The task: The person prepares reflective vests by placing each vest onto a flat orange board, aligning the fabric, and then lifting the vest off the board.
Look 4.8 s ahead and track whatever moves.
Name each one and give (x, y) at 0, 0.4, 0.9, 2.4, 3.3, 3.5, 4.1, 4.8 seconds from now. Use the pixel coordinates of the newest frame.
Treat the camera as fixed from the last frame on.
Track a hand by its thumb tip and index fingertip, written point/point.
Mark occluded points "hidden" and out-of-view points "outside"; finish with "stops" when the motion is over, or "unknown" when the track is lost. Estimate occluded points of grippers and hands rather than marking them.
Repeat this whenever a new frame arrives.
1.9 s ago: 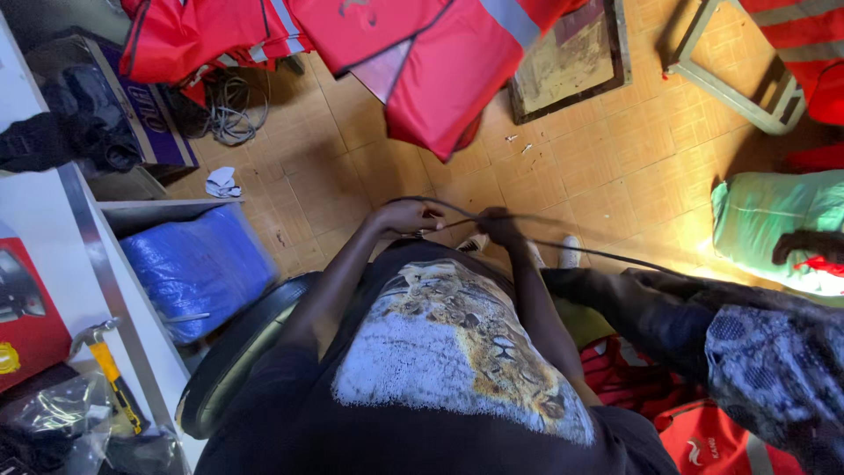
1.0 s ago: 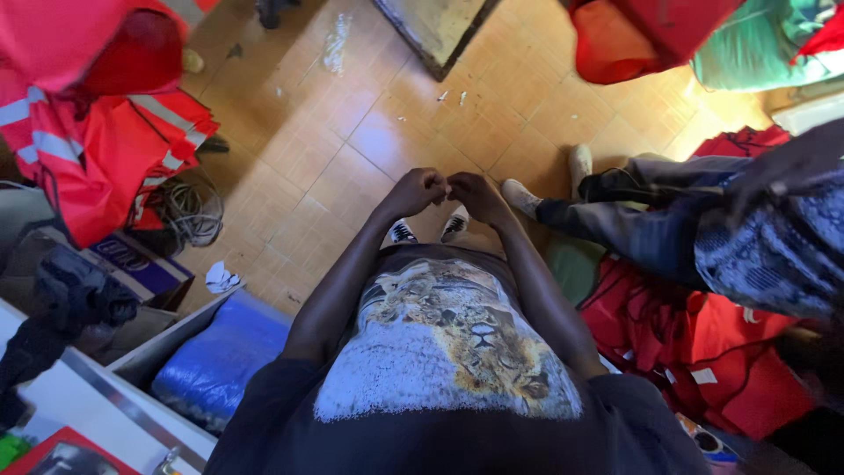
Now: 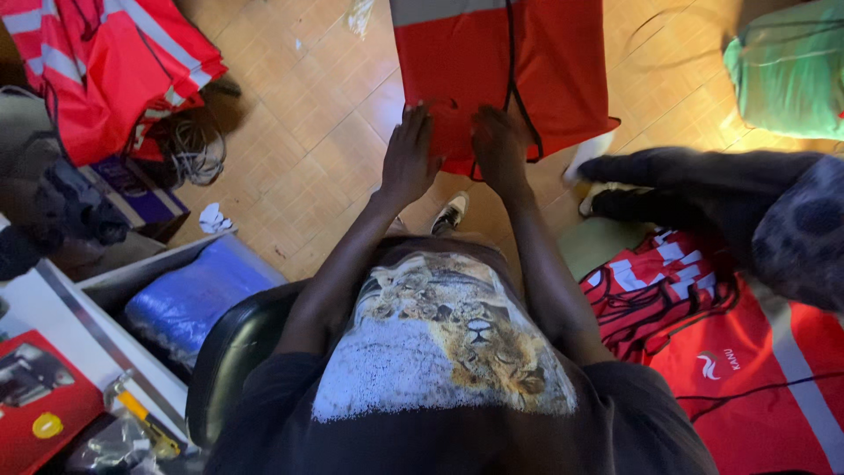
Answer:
red reflective vest: (501, 66) (472, 75) (470, 76) (496, 117) (487, 91) (510, 93) (526, 76) (533, 81)
left hand: (442, 154)/(433, 118) (428, 160)/(411, 112) (414, 146)/(405, 124) (452, 160)/(442, 118) (423, 162)/(405, 140) (452, 147)/(420, 104) (536, 135)/(525, 92) (539, 165)/(548, 145)
right hand: (470, 124)/(470, 115) (445, 152)/(447, 127) (443, 137)/(461, 112) (502, 146)/(526, 122) (577, 130)/(586, 114) (597, 90)/(577, 96) (590, 59)/(583, 61) (604, 102)/(603, 106)

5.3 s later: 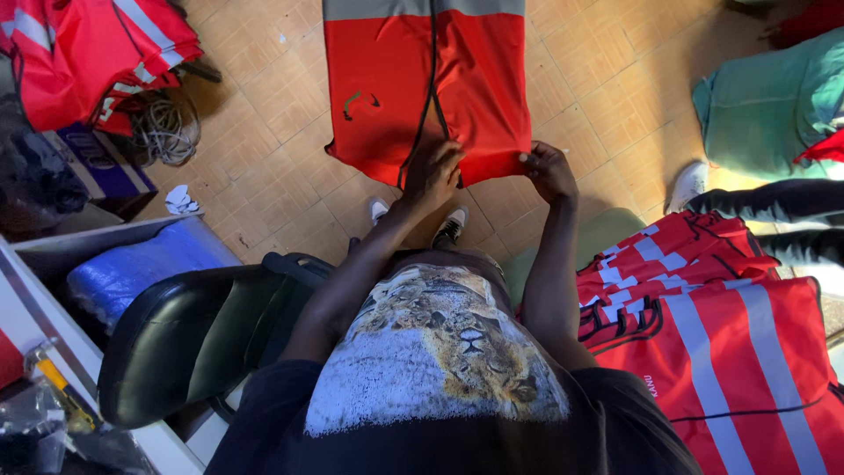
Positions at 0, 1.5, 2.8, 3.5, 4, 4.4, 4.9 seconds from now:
red reflective vest: (429, 79) (420, 83) (315, 71) outside hidden hidden hidden
flat orange board with KANU logo: hidden hidden hidden hidden (458, 74) (382, 74) (368, 73)
left hand: (457, 167)/(466, 152) (433, 174)/(423, 122) (275, 143)/(248, 134) (376, 194)/(379, 191) (400, 183)/(402, 170) (392, 176)/(383, 141) (307, 106)/(269, 86)
right hand: (512, 154)/(514, 146) (498, 112)/(538, 96) (453, 162)/(453, 152) (396, 191)/(401, 183) (448, 168)/(446, 163) (444, 159)/(461, 129) (443, 110)/(460, 111)

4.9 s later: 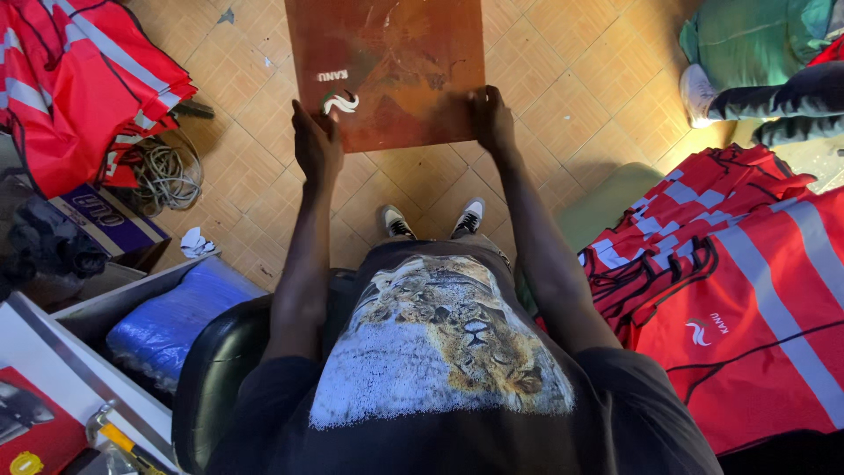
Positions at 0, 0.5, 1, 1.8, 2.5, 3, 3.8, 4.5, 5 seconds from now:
flat orange board with KANU logo: (388, 69) (392, 68) (398, 63) (417, 68) (415, 58) (417, 67) (417, 62) (420, 61) (415, 70)
left hand: (335, 112)/(295, 100) (300, 92)/(316, 104) (332, 106)/(326, 105) (410, 149)/(370, 122) (352, 149)/(353, 150) (337, 150)/(359, 150) (389, 136)/(356, 110) (402, 148)/(351, 119) (365, 165)/(357, 161)
right hand: (468, 91)/(482, 89) (486, 67)/(491, 97) (495, 97)/(487, 122) (451, 134)/(483, 97) (511, 103)/(511, 95) (521, 113)/(507, 125) (471, 120)/(501, 75) (464, 137)/(504, 89) (487, 138)/(514, 93)

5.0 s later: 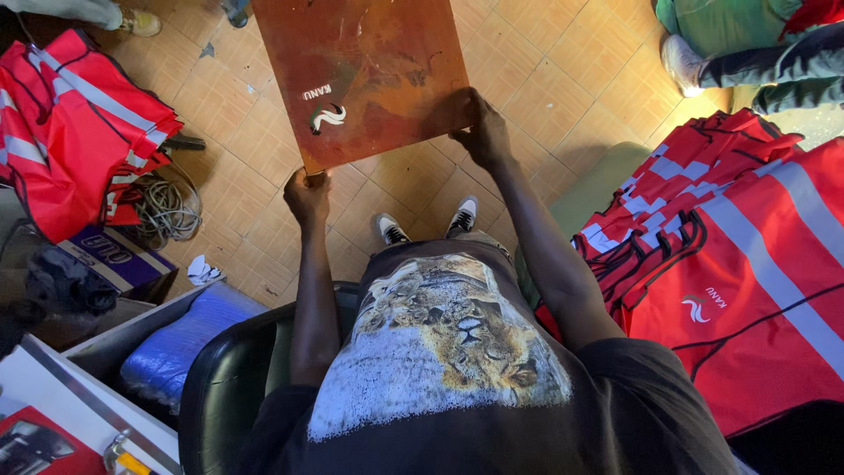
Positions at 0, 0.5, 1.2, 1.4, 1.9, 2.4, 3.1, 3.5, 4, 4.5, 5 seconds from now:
flat orange board with KANU logo: (365, 77) (363, 77) (197, 80) (197, 80) hidden hidden hidden hidden hidden hidden hidden
red reflective vest with white KANU logo: hidden hidden hidden hidden (542, 35) (352, 95) (341, 100) (327, 103) (307, 99) (351, 113) (339, 133)
left hand: (332, 176)/(323, 173) (361, 187)/(367, 182) (389, 175)/(400, 175) (397, 175)/(406, 175) (434, 158)/(429, 136) (383, 159)/(344, 126) (295, 162)/(274, 152) (270, 164)/(259, 172) (239, 129)/(242, 141) (282, 163)/(281, 167) (277, 194)/(269, 193)
right hand: (449, 134)/(469, 86) (474, 97)/(473, 112) (434, 145)/(437, 158) (450, 151)/(448, 151) (510, 102)/(509, 102) (420, 137)/(432, 100) (358, 176)/(356, 170) (326, 158)/(321, 169) (267, 131)/(291, 148) (428, 124)/(468, 113) (402, 148)/(409, 165)

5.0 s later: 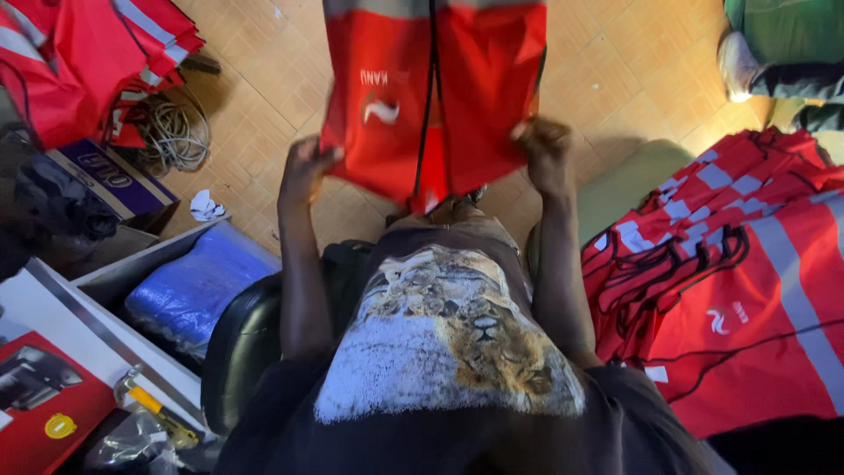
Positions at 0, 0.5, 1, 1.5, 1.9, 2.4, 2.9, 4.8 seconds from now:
red reflective vest with white KANU logo: (433, 95) (438, 89) (434, 70) (446, 90) (448, 80) (462, 117) (589, 162) (753, 352)
left hand: (348, 152)/(339, 149) (346, 77)/(344, 78) (343, 96)/(339, 105) (330, 56)/(360, 53) (347, 73)/(357, 78) (373, 169)/(358, 152) (495, 186)/(489, 165) (820, 249)/(814, 233)
right hand: (502, 125)/(503, 144) (533, 89)/(556, 81) (550, 110)/(541, 116) (558, 29)/(521, 35) (548, 46)/(523, 45) (554, 117)/(557, 113) (672, 180)/(677, 201) unknown

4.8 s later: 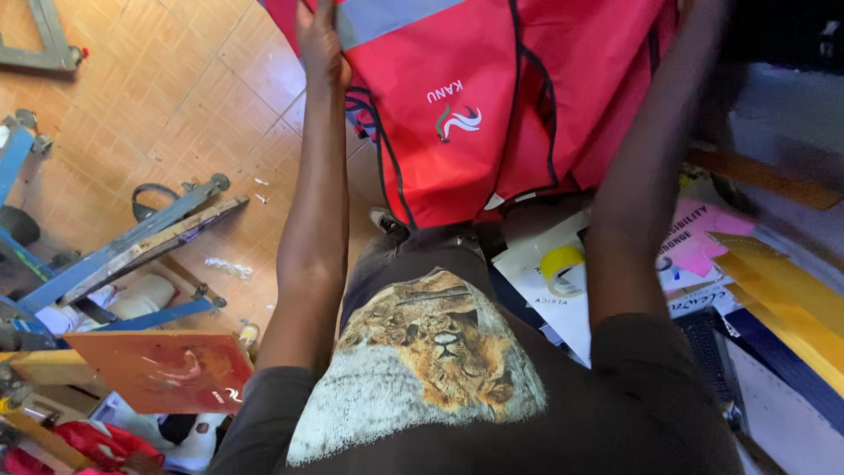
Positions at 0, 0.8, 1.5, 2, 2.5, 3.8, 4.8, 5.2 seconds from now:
red reflective vest with white KANU logo: (508, 86) (495, 86) (446, 41) stops
flat orange board with paint smears: (165, 369) (165, 369) (165, 369) (165, 369) (203, 385) (189, 391) (188, 411) (191, 418)
left hand: outside (393, 122)/(390, 133) (378, 229)/(371, 209) (278, 351)/(277, 340) (254, 392)/(223, 411) (253, 410)/(230, 418) (253, 397)/(224, 406) (251, 405)/(231, 410)

